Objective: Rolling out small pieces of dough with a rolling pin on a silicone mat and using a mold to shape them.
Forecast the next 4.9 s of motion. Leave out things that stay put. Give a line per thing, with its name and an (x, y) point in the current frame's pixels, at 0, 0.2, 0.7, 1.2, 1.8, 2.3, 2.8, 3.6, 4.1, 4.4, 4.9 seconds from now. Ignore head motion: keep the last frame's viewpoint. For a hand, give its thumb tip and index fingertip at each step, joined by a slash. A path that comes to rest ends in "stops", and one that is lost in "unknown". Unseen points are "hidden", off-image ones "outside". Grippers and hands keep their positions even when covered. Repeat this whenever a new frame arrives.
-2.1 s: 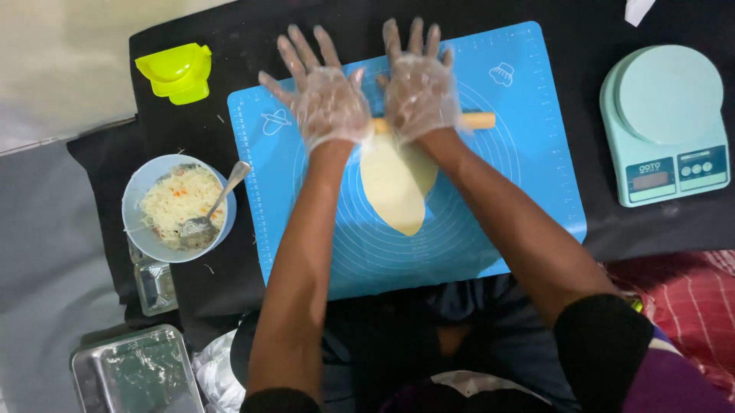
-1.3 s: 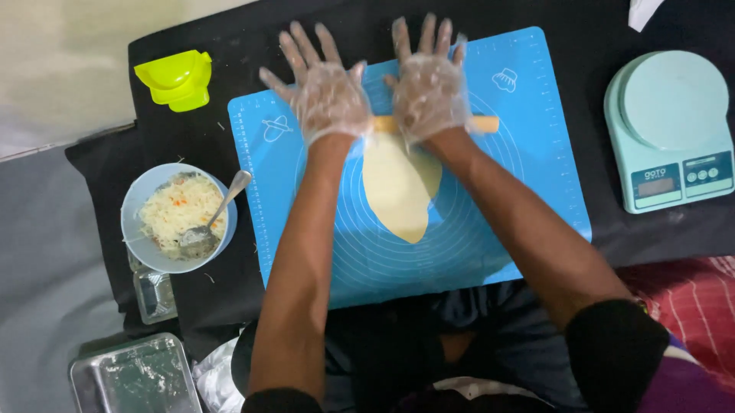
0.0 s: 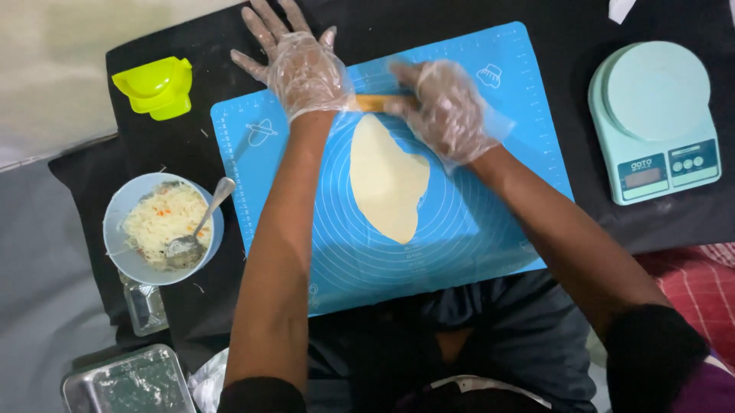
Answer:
wooden rolling pin: (385, 104) (388, 95) (409, 192) (414, 166) (418, 168) (418, 165) (426, 147) (425, 155) (414, 194) (410, 206) (405, 222)
left hand: (331, 26)/outside (326, 30)/outside (411, 133)/(377, 81) (412, 89)/(387, 37) (400, 116)/(371, 67) (395, 109)/(366, 63) (412, 71)/(383, 21) (408, 85)/(371, 35) (379, 174)/(353, 125) (371, 205)/(352, 158) (362, 236)/(348, 190)
right hand: (394, 94)/(395, 68) (416, 100)/(424, 95) (417, 188)/(423, 183) (407, 138)/(429, 80) (423, 143)/(427, 98) (429, 129)/(436, 84) (435, 103)/(451, 54) (406, 116)/(442, 67) (381, 226)/(413, 152) (392, 248)/(410, 180) (394, 271)/(401, 215)

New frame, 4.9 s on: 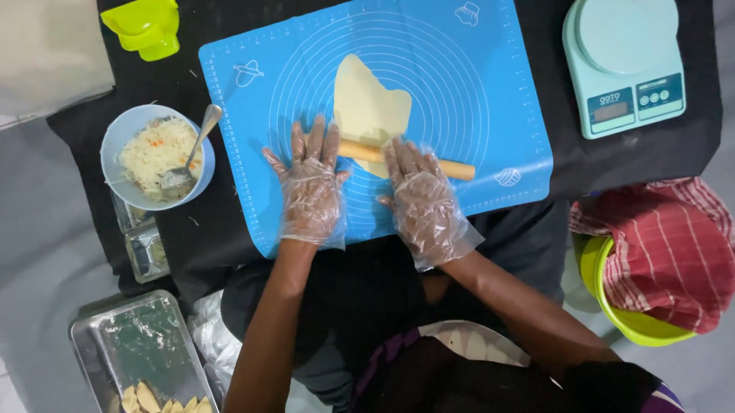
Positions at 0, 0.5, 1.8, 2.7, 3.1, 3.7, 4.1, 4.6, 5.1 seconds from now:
wooden rolling pin: (390, 156) (387, 170) (381, 138) (399, 165) (407, 172) (406, 156) (388, 126) (402, 158) (416, 196)
left hand: (350, 171)/(335, 126) (342, 186)/(330, 146) (347, 174)/(332, 151) (394, 219)/(369, 173) (398, 225)/(381, 184) (353, 199)/(362, 168) (356, 146)/(340, 114) (370, 196)/(352, 156) (362, 228)/(373, 198)
right hand: (380, 202)/(387, 148) (383, 220)/(384, 175) (391, 126)/(384, 96) (397, 219)/(381, 140) (413, 218)/(394, 148) (409, 161)/(411, 141) (378, 135)/(374, 99) (392, 210)/(382, 139) (433, 168)/(424, 174)

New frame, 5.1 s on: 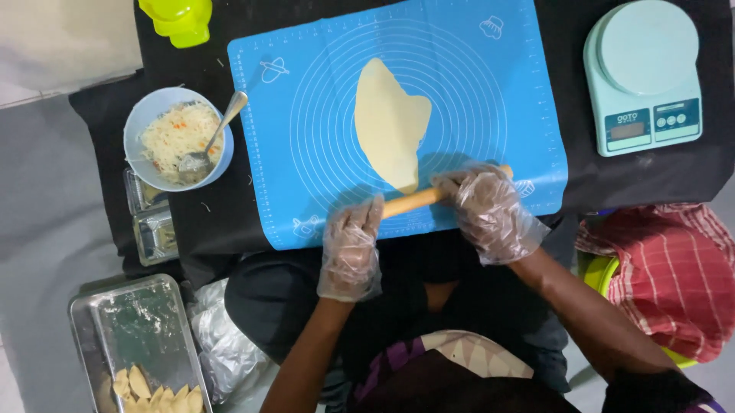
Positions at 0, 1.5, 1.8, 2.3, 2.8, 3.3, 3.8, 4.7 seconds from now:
wooden rolling pin: (427, 197) (417, 155) (411, 161) (412, 163) (386, 127) (385, 128) (382, 124) (376, 115)
left hand: (371, 225)/(384, 195) (374, 178)/(376, 179) (370, 201)/(361, 173) (373, 158)/(347, 128) (329, 96)/(291, 73) (330, 91)/(287, 67) (329, 88)/(282, 65) (326, 72)/(276, 50)
right hand: (446, 170)/(437, 177) (423, 146)/(429, 137) (420, 146)/(427, 145) (409, 175)/(407, 148) (372, 79)/(344, 37) (370, 71)/(347, 34) (364, 80)/(350, 43) (350, 64)/(341, 29)

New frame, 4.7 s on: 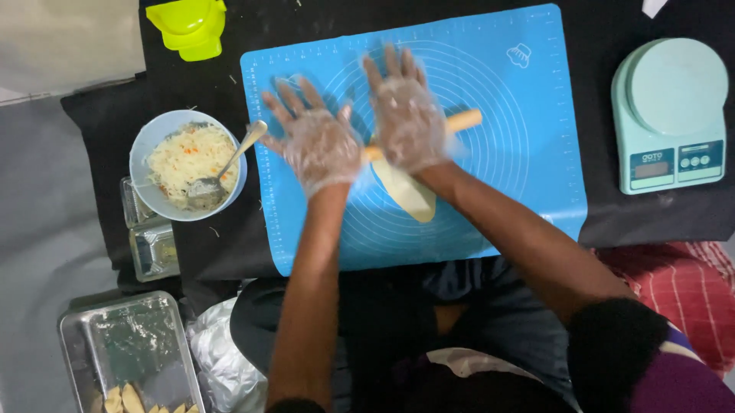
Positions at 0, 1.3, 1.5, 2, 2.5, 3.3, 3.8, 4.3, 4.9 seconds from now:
wooden rolling pin: (396, 145) (397, 136) (384, 116) (384, 115) (384, 108) (388, 123) (389, 120) (387, 113) (390, 121)
left hand: (348, 101)/(296, 75) (352, 101)/(301, 71) (331, 63)/(275, 41) (328, 67)/(278, 39) (329, 57)/(278, 27) (340, 96)/(296, 61) (341, 85)/(293, 51) (335, 76)/(289, 41) (348, 89)/(311, 48)
right hand: (372, 91)/(364, 54) (364, 98)/(362, 56) (347, 68)/(347, 10) (346, 68)/(346, 12) (343, 67)/(342, 10) (381, 75)/(372, 27) (379, 81)/(375, 28) (378, 75)/(367, 20) (363, 88)/(351, 35)

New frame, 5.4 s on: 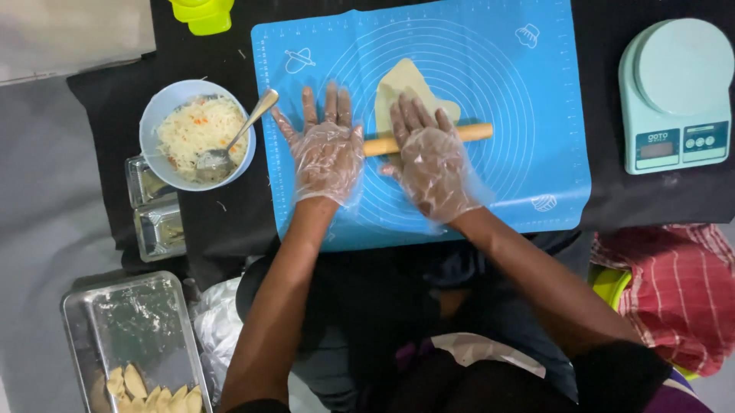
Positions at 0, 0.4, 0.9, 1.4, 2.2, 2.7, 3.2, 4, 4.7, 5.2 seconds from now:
wooden rolling pin: (404, 142) (407, 160) (401, 174) (399, 184) (388, 195) (396, 178) (404, 210) (553, 83) stops
lime green dumpling mold: (202, 13) (202, 13) (202, 13) (202, 13) (202, 13) (202, 13) (202, 13) (202, 13) outside (414, 128)
left hand: (359, 129)/(341, 93) (355, 155)/(346, 116) (362, 184)/(352, 146) (342, 219)/(362, 176) (332, 215)/(361, 188) (345, 199)/(370, 156) (348, 250)/(358, 204) (24, 214)/(10, 190) (152, 164)/(203, 149) (358, 95)/(366, 83)
right hand: (380, 170)/(393, 103) (380, 209)/(395, 143) (390, 241)/(395, 180) (407, 223)/(402, 185) (440, 214)/(437, 203) (439, 210)/(427, 187) (473, 259)/(451, 234) (384, 89)/(373, 61) outside (446, 146)/(447, 132)

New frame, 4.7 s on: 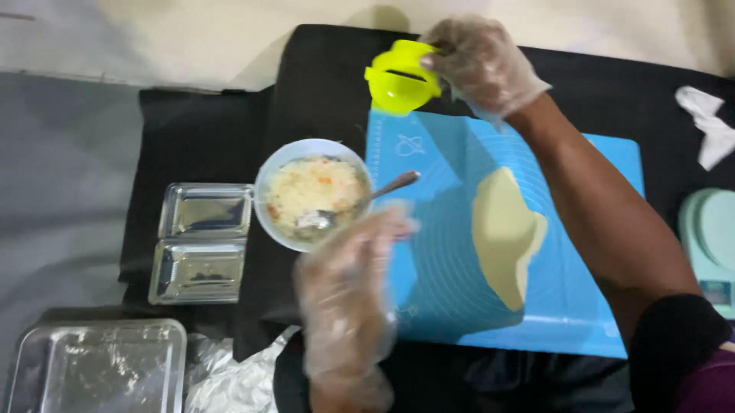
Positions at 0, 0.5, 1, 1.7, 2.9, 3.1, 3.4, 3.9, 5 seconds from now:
lime green dumpling mold: (403, 77) (515, 226) (509, 230) (517, 224) (442, 232) (438, 235) stops
left hand: (376, 231)/(405, 221) (507, 191)/(493, 177) (488, 218)/(481, 215) (490, 217)/(479, 230) (434, 211)/(419, 211) (431, 208)/(404, 218) (434, 205)/(414, 195) (435, 202)/(414, 191) (430, 201)/(409, 201)
right hand: (423, 58)/(425, 51) (545, 250)/(542, 236) (544, 235)/(539, 216) (561, 227)/(553, 215) (531, 163)/(530, 152) (552, 167)/(549, 155) (536, 166)/(532, 158) (517, 165)/(510, 162) (510, 161)/(507, 166)

